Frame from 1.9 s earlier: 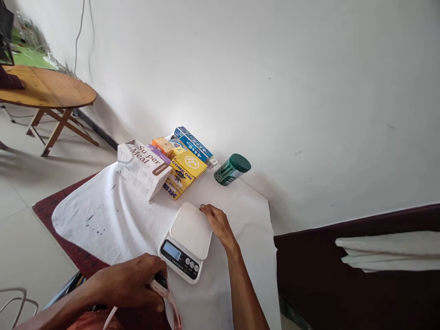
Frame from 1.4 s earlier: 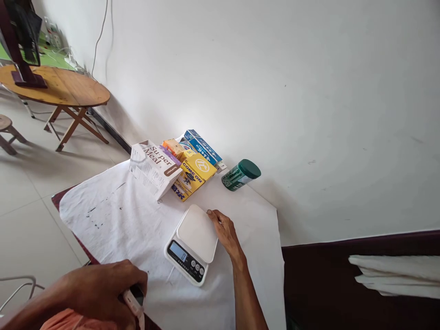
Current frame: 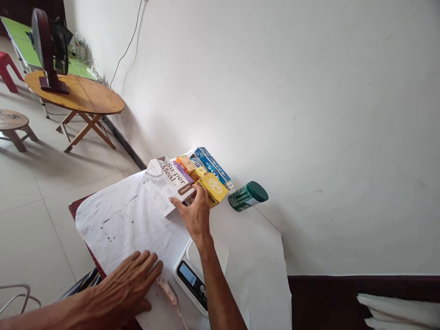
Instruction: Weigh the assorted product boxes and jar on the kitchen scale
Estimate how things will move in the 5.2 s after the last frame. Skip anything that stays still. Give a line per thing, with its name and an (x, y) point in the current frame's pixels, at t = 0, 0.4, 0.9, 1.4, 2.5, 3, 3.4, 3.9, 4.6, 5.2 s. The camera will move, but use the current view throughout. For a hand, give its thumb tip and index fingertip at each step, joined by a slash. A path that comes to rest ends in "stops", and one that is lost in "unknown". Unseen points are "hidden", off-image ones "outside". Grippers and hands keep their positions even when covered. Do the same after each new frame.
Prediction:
white Super Meal box: (169, 185) (179, 189) (234, 259) (232, 257) (270, 216) stops
yellow Come On Water box: (212, 189) (212, 189) (212, 189) (212, 189) (212, 189) (212, 189) (206, 195) (241, 217) (244, 250) (302, 266)
left hand: (141, 304)/(164, 273) (153, 273)/(154, 285) (141, 306)/(172, 295) (165, 306)/(182, 295) (185, 306)/(191, 286) (180, 307)/(192, 290) (178, 308)/(190, 296) (180, 312)/(189, 298) (180, 307)/(193, 295) (183, 304)/(199, 291)
right hand: (172, 195)/(190, 184) (186, 209)/(204, 196) (250, 288)/(267, 267) (240, 291)/(252, 258) (260, 214)/(278, 225) (217, 207)/(235, 195) (203, 201)/(221, 193) (235, 227)/(260, 215) (233, 269)/(261, 247) (281, 270)/(302, 273)

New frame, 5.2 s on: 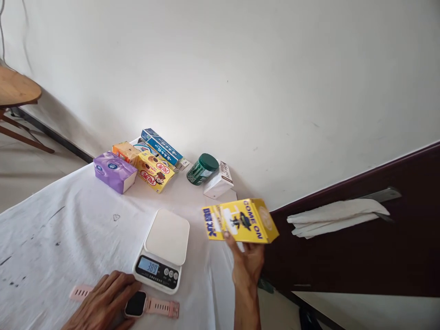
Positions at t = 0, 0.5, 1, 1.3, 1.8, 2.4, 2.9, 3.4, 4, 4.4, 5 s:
yellow Come On Water box: (239, 222) (245, 191) (235, 192) stops
purple tissue pack: (115, 171) (115, 171) (115, 171) (115, 171) (112, 177) (168, 235) (170, 235) (192, 197) (189, 186) (185, 184) (185, 184)
yellow cookie box: (154, 170) (154, 170) (154, 170) (154, 170) (154, 170) (154, 170) (154, 170) (154, 170) (154, 170) (152, 173) (161, 198)
right hand: (226, 231)/(244, 225) (232, 192)/(250, 200) (232, 194)/(249, 196) (161, 188)/(171, 179) (113, 184)/(127, 172) (176, 250)/(189, 230) (175, 257)/(193, 224) (193, 207)/(205, 201) (193, 193)/(212, 185) (153, 177)/(167, 165) unknown

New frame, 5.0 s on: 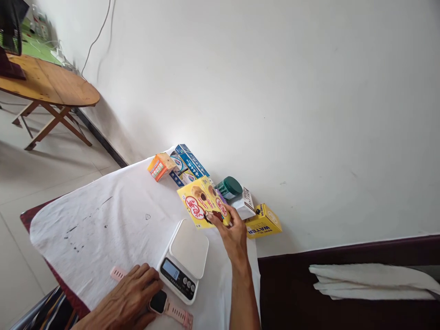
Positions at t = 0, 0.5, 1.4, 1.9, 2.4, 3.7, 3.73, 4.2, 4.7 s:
yellow cookie box: (194, 209) (206, 245) (247, 238) (243, 228) stops
orange packet: (161, 167) (161, 167) (161, 167) (161, 167) (162, 166) (204, 244) (204, 244) (224, 260) (239, 256)
left hand: (156, 310)/(166, 297) (155, 308)/(167, 295) (157, 304)/(175, 288) (158, 306)/(172, 291) (164, 301)/(165, 290) (155, 306)/(169, 293) (156, 306)/(170, 292) (156, 305)/(170, 289) (158, 307)/(172, 287)

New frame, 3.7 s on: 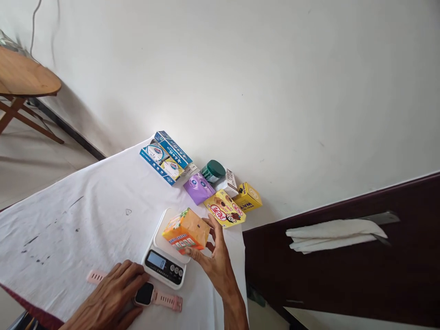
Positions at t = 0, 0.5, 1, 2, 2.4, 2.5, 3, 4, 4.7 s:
orange packet: (186, 232) (205, 243) (222, 236) (243, 227) stops
yellow and white soap box: (172, 168) (172, 168) (172, 168) (172, 168) (169, 168) (169, 168) (174, 187) (177, 233) (203, 178)
left hand: (142, 301)/(155, 285) (142, 300)/(155, 282) (144, 301)/(157, 279) (141, 298)/(154, 280) (151, 299)/(151, 284) (150, 296)/(151, 284) (147, 298)/(151, 283) (142, 301)/(156, 286) (148, 299)/(154, 280)
right hand: (188, 245)/(206, 216) (208, 258)/(217, 242) unknown

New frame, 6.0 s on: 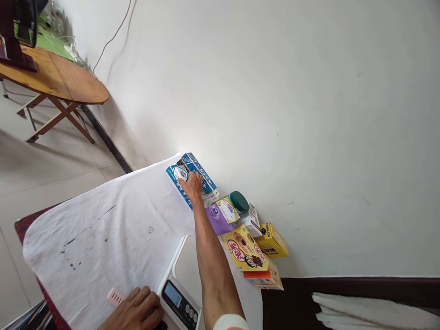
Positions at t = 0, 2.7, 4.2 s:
blue and white soap box: (181, 172) (246, 196) (246, 196)
blue toothpaste box: (179, 186) (179, 186) (195, 264)
right hand: (181, 179)/(187, 175) (219, 188)/(222, 185) (204, 288)/(218, 262)

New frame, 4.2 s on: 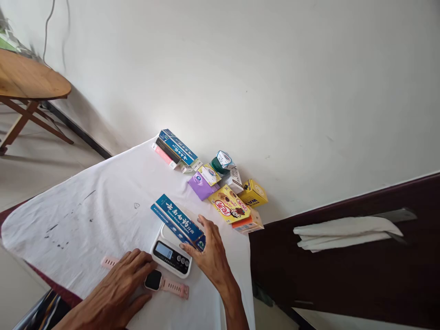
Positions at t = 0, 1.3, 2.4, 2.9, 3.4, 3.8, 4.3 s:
blue toothpaste box: (179, 223) (230, 242) hidden (241, 260) stops
blue toothpaste box: (178, 148) (178, 148) (177, 144) (180, 221) (184, 227) (181, 223) (247, 250)
left hand: (147, 289)/(162, 271) (148, 286)/(164, 266) (159, 282)/(160, 270) (143, 289)/(160, 273) (144, 290)/(162, 268) (145, 286)/(162, 266) (148, 287)/(162, 268)
right hand: (187, 238)/(198, 216) (231, 252)/(240, 247) (179, 156)/(186, 149) (187, 234)/(192, 219) (197, 226)/(206, 209) (189, 236)/(195, 220) (246, 251)/(255, 249)

